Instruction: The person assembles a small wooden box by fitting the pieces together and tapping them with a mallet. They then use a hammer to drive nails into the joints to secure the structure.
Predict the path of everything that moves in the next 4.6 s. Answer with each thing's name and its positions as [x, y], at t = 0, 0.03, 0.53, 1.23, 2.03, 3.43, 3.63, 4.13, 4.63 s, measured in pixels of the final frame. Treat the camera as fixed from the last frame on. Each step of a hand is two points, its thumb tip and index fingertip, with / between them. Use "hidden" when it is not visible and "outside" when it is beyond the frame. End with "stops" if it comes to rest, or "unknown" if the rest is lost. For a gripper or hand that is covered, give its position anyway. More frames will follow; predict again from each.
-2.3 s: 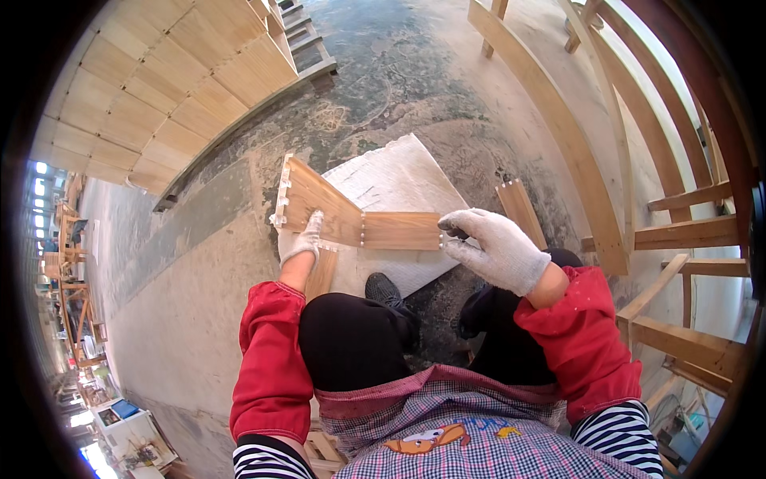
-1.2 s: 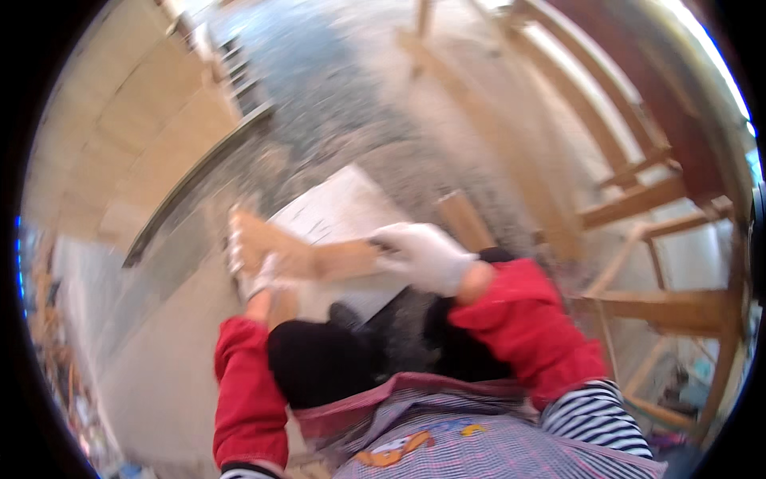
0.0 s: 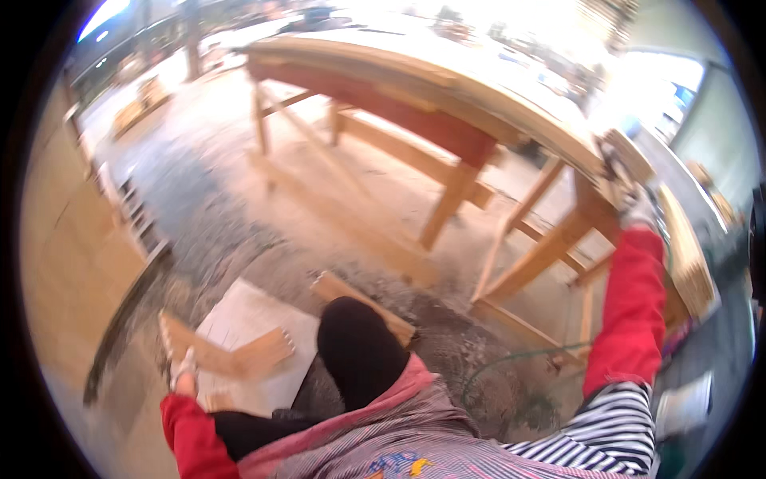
red mallet with wooden handle: [615, 168] [624, 168] [387, 192] [168, 289] [182, 303] [174, 307] [162, 291] [195, 329] [183, 317]
long dovetailed wooden panel: [195, 347] [206, 350] [199, 343] [201, 337] [207, 332] [205, 340] [204, 339] [222, 348] [215, 338]
left hand: [192, 350]/[184, 352] [198, 349]/[189, 352] [207, 350]/[200, 354] [211, 349]/[206, 347] [215, 343]/[214, 345] [213, 344]/[210, 349] [214, 345]/[207, 350] [215, 337]/[208, 344] [220, 334]/[211, 338]
right hand: [639, 182]/[633, 187] [642, 182]/[638, 188] [382, 250]/[386, 226] [204, 329]/[196, 301] [211, 313]/[201, 289] [207, 317]/[203, 302] [195, 304]/[193, 287] [233, 341]/[226, 323] [220, 330]/[213, 310]

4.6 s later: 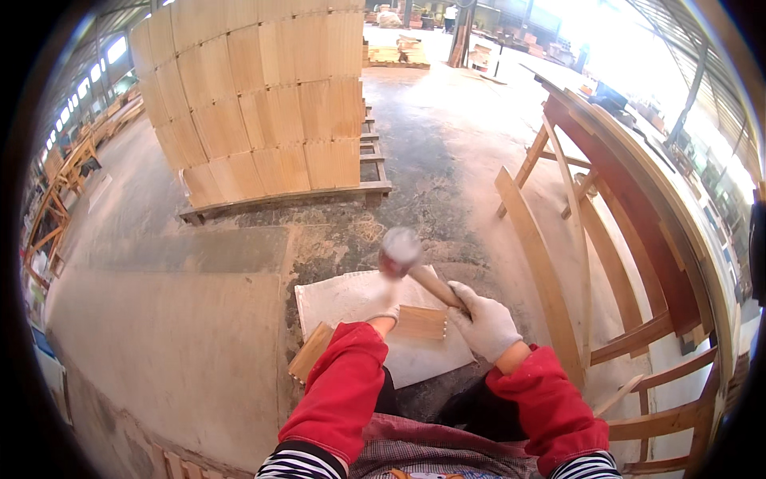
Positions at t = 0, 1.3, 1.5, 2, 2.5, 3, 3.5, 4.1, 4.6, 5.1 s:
red mallet with wooden handle: [419, 271] [733, 303] [733, 305] hidden hidden hidden hidden hidden hidden hidden
long dovetailed wooden panel: [390, 293] [392, 276] [392, 278] [378, 283] [372, 286] [355, 305] [386, 304] stops
long dovetailed wooden panel: [512, 342] [512, 342] [512, 342] [512, 342] [519, 339] [534, 307] [611, 292] [483, 333] [486, 315] [481, 316]
left hand: [401, 295]/[384, 288] [396, 295]/[382, 288] [395, 296]/[379, 285] [374, 297]/[356, 282] [366, 295]/[356, 290] [350, 310]/[337, 300] [397, 315]/[373, 283] [437, 310]/[435, 295] [439, 303]/[437, 293] [441, 305]/[440, 295]
right hand: [451, 310]/[452, 288] [735, 304]/[730, 303] [736, 326]/[734, 314] [499, 398]/[515, 391] [489, 392]/[518, 379] [520, 353]/[522, 351] [610, 291]/[607, 283] [496, 336]/[496, 331] [486, 323]/[487, 322] [476, 327]/[477, 326]

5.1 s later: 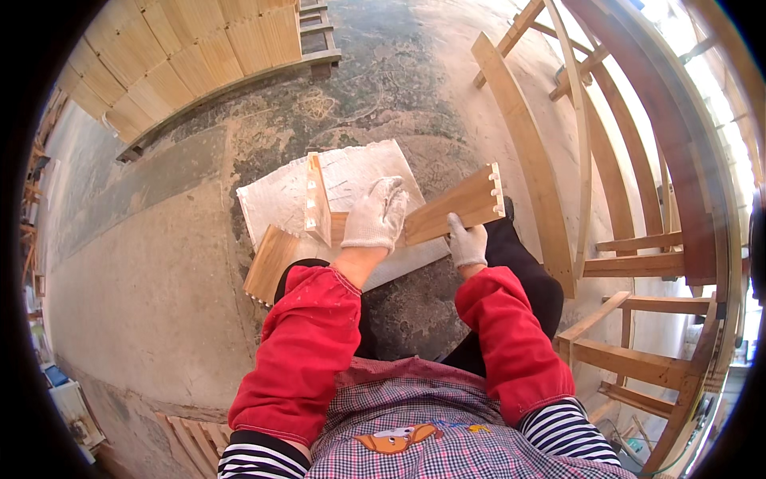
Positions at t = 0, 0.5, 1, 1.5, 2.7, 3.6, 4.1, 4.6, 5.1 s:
red mallet with wooden handle: hidden hidden [747, 284] [737, 289] [538, 199] [526, 171] [548, 199] [520, 219] [530, 168]
long dovetailed wooden panel: [455, 208] [454, 197] [450, 190] [462, 191] [470, 196] [455, 193] [456, 188] [455, 186] [433, 183]
left hand: [399, 196]/[398, 180] [447, 234]/[423, 185] [444, 201]/[429, 161] [455, 201]/[441, 162] [468, 205]/[450, 172] [448, 202]/[433, 169] [450, 200]/[434, 170] [450, 207]/[434, 175] [432, 200]/[415, 172]
right hand: [449, 217]/[451, 216] [430, 213]/[434, 210] [580, 208]/[570, 203] [732, 314]/[729, 286] [537, 261]/[551, 226] [539, 223]/[548, 187] [536, 268]/[551, 227] [526, 271]/[534, 240] [539, 221]/[550, 186]

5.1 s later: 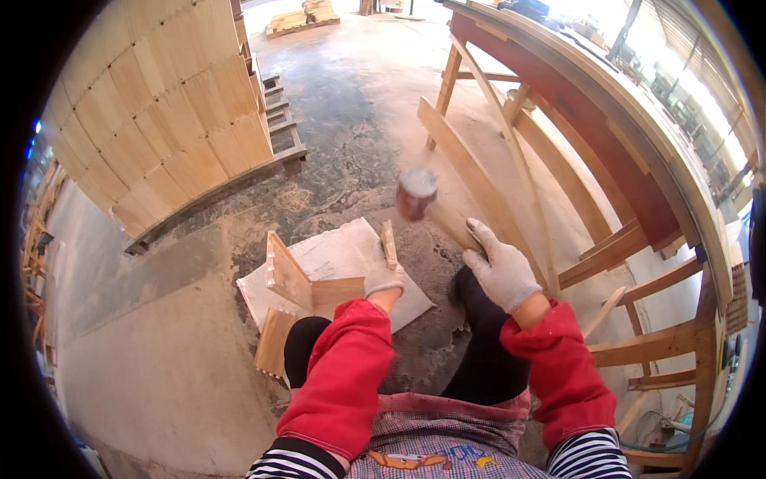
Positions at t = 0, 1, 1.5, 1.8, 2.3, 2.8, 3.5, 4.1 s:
red mallet with wooden handle: [437, 213] [438, 268] [719, 214] hidden hidden hidden hidden hidden
long dovetailed wooden panel: [388, 247] [382, 251] [380, 260] [380, 260] [380, 260] [380, 260] [380, 260] [385, 264]
short dovetailed wooden panel: [274, 342] [274, 342] [274, 342] [274, 342] [276, 336] [277, 335] [220, 260] [323, 232]
left hand: [396, 261]/[378, 242] [391, 269]/[372, 248] [353, 248]/[340, 226] [231, 263]/[218, 249] [303, 355]/[277, 344] [297, 352]/[269, 337] [204, 293]/[212, 277] [308, 247]/[313, 245]
right hand: [469, 252]/[474, 221] [470, 308]/[471, 279] [719, 227]/[709, 223] [707, 262]/[698, 250] [491, 232]/[484, 232] [458, 235]/[452, 238] [426, 259]/[418, 255] [395, 285]/[395, 258]

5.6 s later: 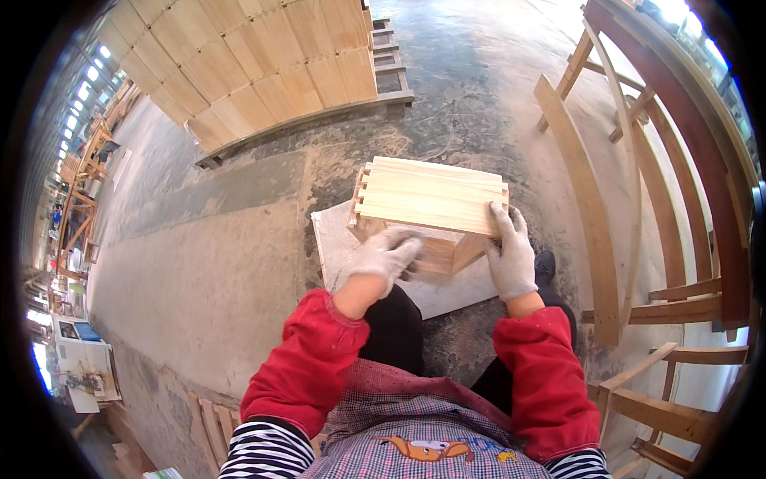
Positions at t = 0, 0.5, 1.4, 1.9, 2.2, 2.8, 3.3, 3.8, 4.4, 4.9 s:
long dovetailed wooden panel: [364, 220] [370, 227] [370, 223] [370, 221] [370, 218] [367, 218] [369, 205] [363, 217] stops
short dovetailed wooden panel: [431, 196] [431, 193] [432, 190] [433, 189] [433, 187] [428, 187] [464, 214] [453, 212] [448, 202] [429, 203]
left hand: [418, 248]/[417, 240] [355, 228]/[367, 190] [359, 225]/[369, 186] [351, 233]/[380, 157] [353, 231]/[382, 155] [353, 229]/[370, 151] [355, 231]/[375, 154] [446, 251]/[449, 260] [458, 220]/[447, 217] [432, 220]/[431, 216]
right hand: [490, 240]/[493, 204] [496, 240]/[493, 204] [498, 236]/[496, 202] [500, 238]/[499, 203] [501, 238]/[499, 203] [499, 237]/[497, 201] [504, 240]/[496, 212] [501, 243]/[495, 216] [506, 248]/[512, 220] [490, 244]/[495, 217]

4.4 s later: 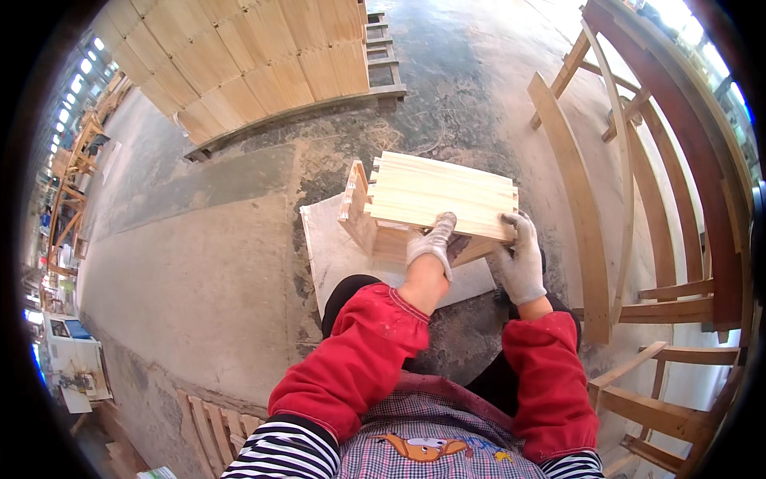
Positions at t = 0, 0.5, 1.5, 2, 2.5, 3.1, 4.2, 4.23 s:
long dovetailed wooden panel: [357, 210] [357, 210] [359, 228] [366, 237] [365, 230] [360, 226] [364, 234] [364, 234]
long dovetailed wooden panel: [476, 249] [461, 249] [456, 245] [465, 246] [470, 240] stops
short dovetailed wooden panel: [442, 198] [423, 197] [422, 192] [417, 198] [403, 187] [407, 182] [418, 194] [419, 193]
left hand: [450, 216]/[440, 213] [424, 215]/[423, 212] [359, 192]/[351, 178] [344, 203]/[336, 188] [333, 190]/[331, 176] [342, 187]/[336, 165] [353, 188]/[343, 169] [354, 188]/[343, 169]
right hand: [498, 245]/[505, 217] [482, 240]/[488, 214] [480, 238]/[487, 205] [478, 240]/[491, 206] [616, 249]/[615, 232] unknown

